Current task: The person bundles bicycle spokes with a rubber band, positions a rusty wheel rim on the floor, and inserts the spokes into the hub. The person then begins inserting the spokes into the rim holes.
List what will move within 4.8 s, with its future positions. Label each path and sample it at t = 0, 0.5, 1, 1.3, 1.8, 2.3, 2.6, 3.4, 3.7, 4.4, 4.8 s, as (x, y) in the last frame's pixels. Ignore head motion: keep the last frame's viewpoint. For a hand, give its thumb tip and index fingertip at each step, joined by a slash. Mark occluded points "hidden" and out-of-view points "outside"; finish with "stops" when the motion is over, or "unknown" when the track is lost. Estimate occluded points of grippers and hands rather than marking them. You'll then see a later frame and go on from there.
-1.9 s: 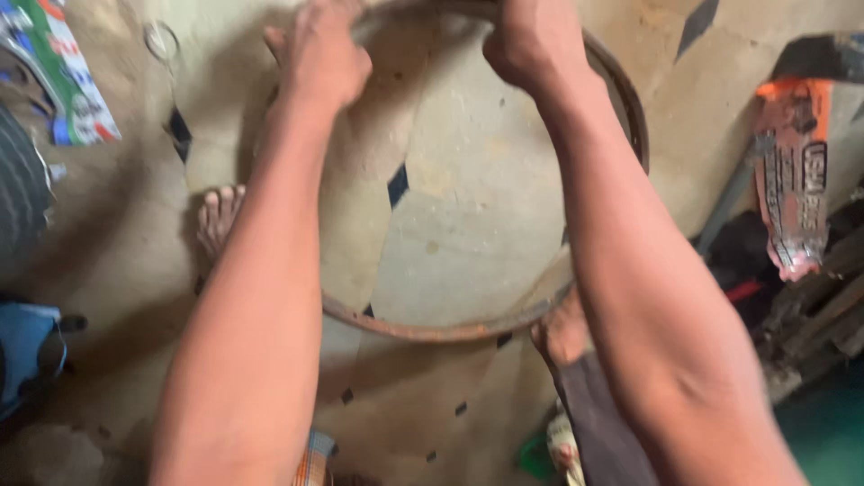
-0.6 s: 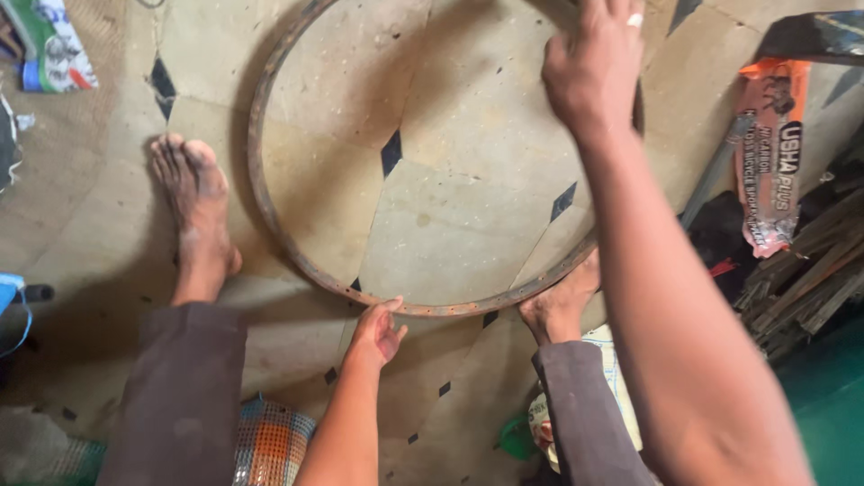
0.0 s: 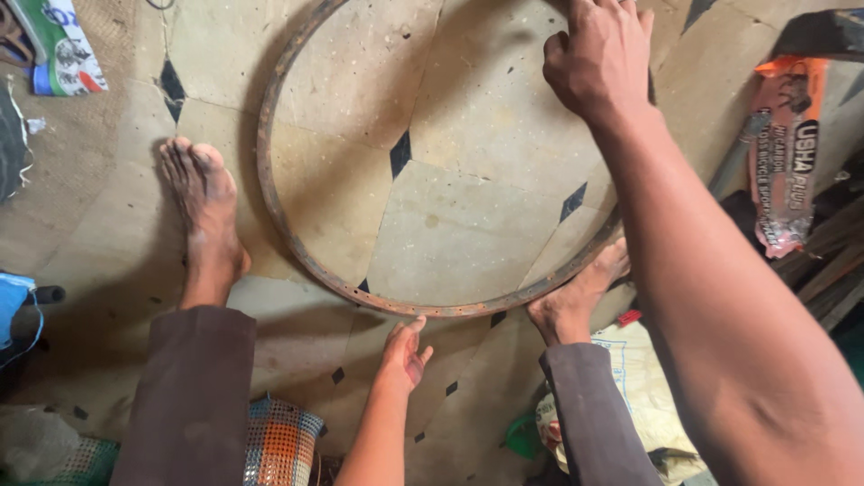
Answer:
rusty bicycle wheel rim: (456, 135) (454, 135) (476, 162) (484, 180) (476, 139) (487, 132) (483, 143) (469, 149) (459, 204) (628, 385) (462, 406)
left hand: (421, 315)/(406, 316) (370, 301)/(352, 296) (291, 172)/(257, 155) (363, 78)/(347, 41) (399, 23)/outside (301, 158)/(253, 92) (285, 157)/(255, 75) (278, 118)/(275, 28) (254, 142)/(250, 79) (334, 295)/(328, 295) (174, 314)/(165, 208)
right hand: (567, 42)/(567, 4) (615, 32)/(614, 31) (637, 207)/(655, 197) (634, 131)/(650, 115) (601, 53)/(602, 18) (508, 222)/(571, 158) (509, 217)/(571, 147) (523, 207)/(591, 136) (667, 203)/(705, 184) outside (691, 331)/(706, 325)

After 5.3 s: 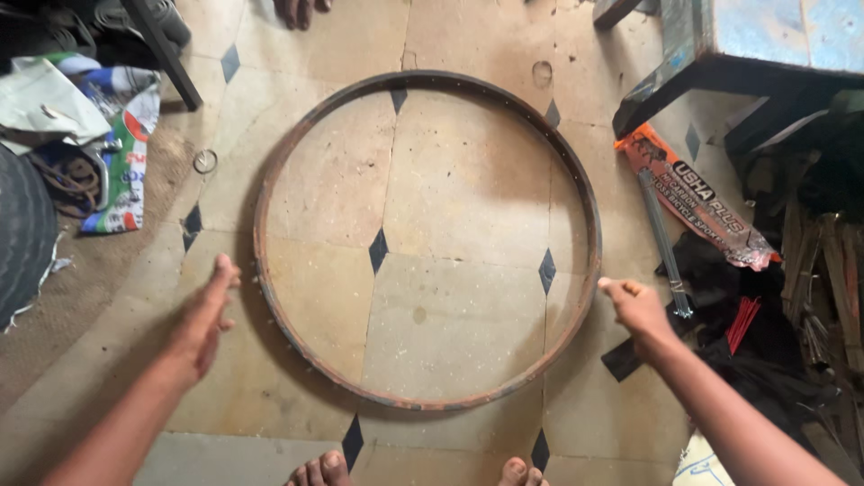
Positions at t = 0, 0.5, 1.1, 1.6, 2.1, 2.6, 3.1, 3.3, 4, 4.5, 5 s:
black hub with spokes: hidden hidden hidden hidden hidden hidden hidden hidden hidden (452, 52) (446, 116)
left hand: (221, 267)/(232, 275) (282, 309)/(229, 270) (258, 198)/(206, 155) (303, 392)/(319, 358) outside/(518, 484) (59, 270)/(68, 249) (341, 246)/(350, 239) (592, 298)/(594, 297) (180, 172)/(176, 161) (235, 165)/(218, 151) (354, 58)/(411, 111)
right hand: (601, 284)/(602, 294) (629, 271)/(628, 281) (632, 270)/(629, 259) (578, 262)/(571, 255) (589, 229)/(585, 225) (571, 265)/(570, 262) (534, 278)/(536, 272) (548, 269)/(550, 265) (584, 265)/(588, 259) (637, 158)/(636, 168) (604, 163)/(607, 132)

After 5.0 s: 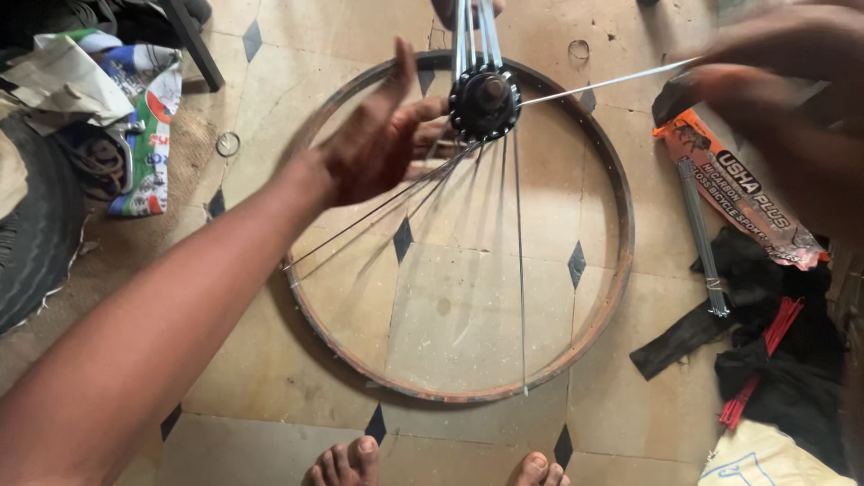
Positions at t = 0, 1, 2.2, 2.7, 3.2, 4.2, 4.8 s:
black hub with spokes: (483, 104) (587, 109) (692, 80) (618, 108) (546, 110) (550, 197) (439, 203)
left hand: (394, 40)/(443, 99) (498, 150)/(501, 111) (576, 225)/(619, 114) (650, 175)/(659, 159) (598, 150)/(593, 149) (467, 97)/(466, 118) (323, 164)/(319, 176)
right hand: (654, 157)/(656, 124) (518, 189)/(517, 156) (604, 208)/(600, 180) (571, 201)/(647, 172) (565, 244)/(628, 157) (681, 293)/(690, 275) (528, 253)/(541, 258)

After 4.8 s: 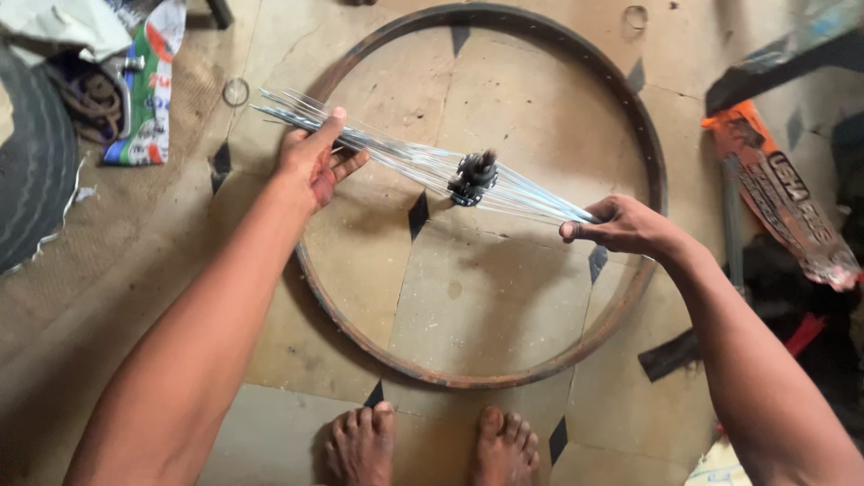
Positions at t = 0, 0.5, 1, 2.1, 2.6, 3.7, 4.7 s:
black hub with spokes: (474, 178) (467, 187) (479, 190) (480, 197) (480, 190) (487, 181) (474, 186)
left hand: (347, 122)/(339, 133) (442, 199)/(480, 135) (448, 204)/(455, 174) (448, 209)/(458, 177) (447, 203)/(459, 170) (448, 190)/(452, 170) (432, 187)/(435, 184)
right hand: (566, 244)/(577, 249) (562, 224)/(574, 219) (591, 229)/(583, 183) outside/(632, 19) (681, 6)/(620, 27) (599, 41)/(540, 69) (547, 225)/(557, 219)

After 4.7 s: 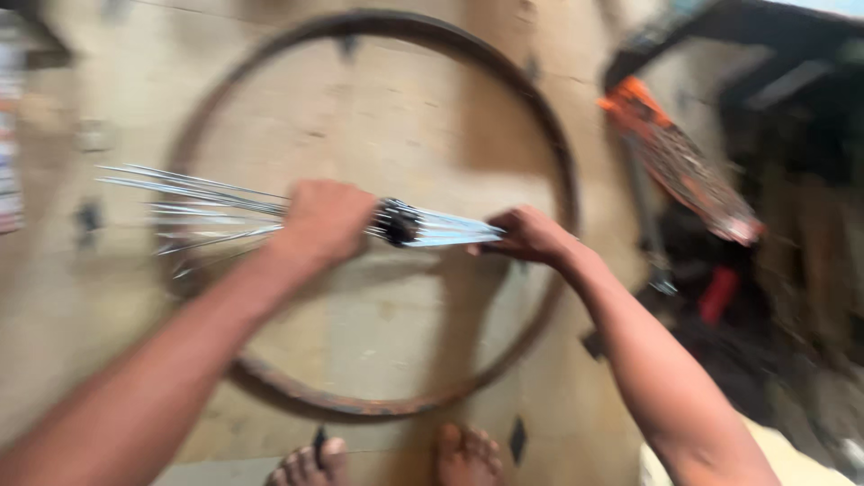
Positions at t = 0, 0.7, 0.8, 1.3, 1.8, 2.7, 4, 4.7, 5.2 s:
black hub with spokes: (396, 223) (402, 207) (399, 213) (403, 212) (406, 193) (406, 204) (408, 212) (404, 203) (402, 196)
left hand: (349, 231)/(353, 227) (361, 240)/(350, 222) (359, 237)/(349, 219) (355, 224)/(360, 210) (312, 202)/(345, 160) (369, 220)/(364, 218) (369, 220)/(368, 218) (356, 224)/(360, 219) (313, 219)/(314, 208)
right hand: (477, 252)/(487, 243) (597, 249)/(623, 224) (599, 286)/(622, 262) (439, 268)/(453, 178) (491, 220)/(493, 207) (444, 221)/(427, 204) (599, 232)/(625, 216) (423, 231)/(427, 201) (443, 215)/(451, 203)

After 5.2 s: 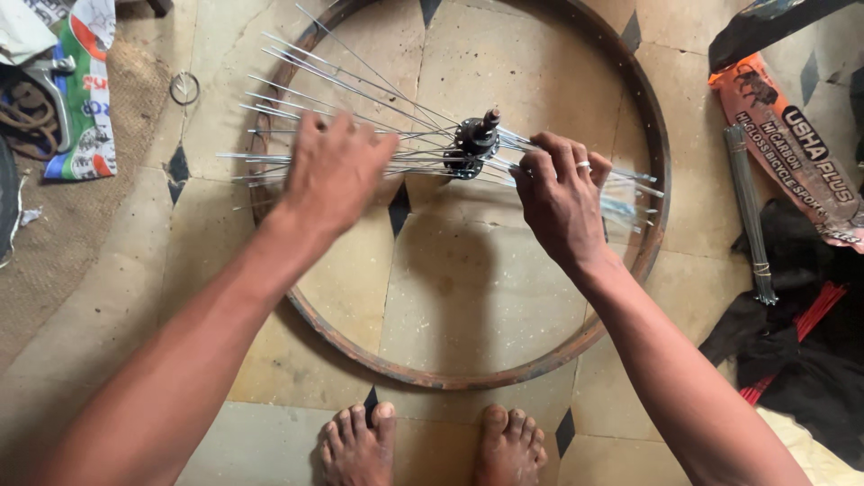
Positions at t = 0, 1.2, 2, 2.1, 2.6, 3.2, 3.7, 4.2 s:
black hub with spokes: (473, 144) (486, 163) (488, 167) (488, 169) (486, 156) (485, 160) (480, 158) (490, 153)
left hand: (376, 162)/(378, 149) (461, 174)/(456, 195) (466, 182)/(477, 182) (465, 183)/(478, 180) (461, 175)/(475, 172) (481, 249)/(463, 172) (481, 241)/(475, 188) (448, 231)/(450, 269)
right hand: (515, 170)/(527, 157) (497, 215)/(507, 191) (495, 208)/(500, 187) (497, 203)/(502, 188) (505, 201)/(520, 202) (489, 205)/(506, 216) (462, 200)/(501, 202) (526, 217)/(536, 221)

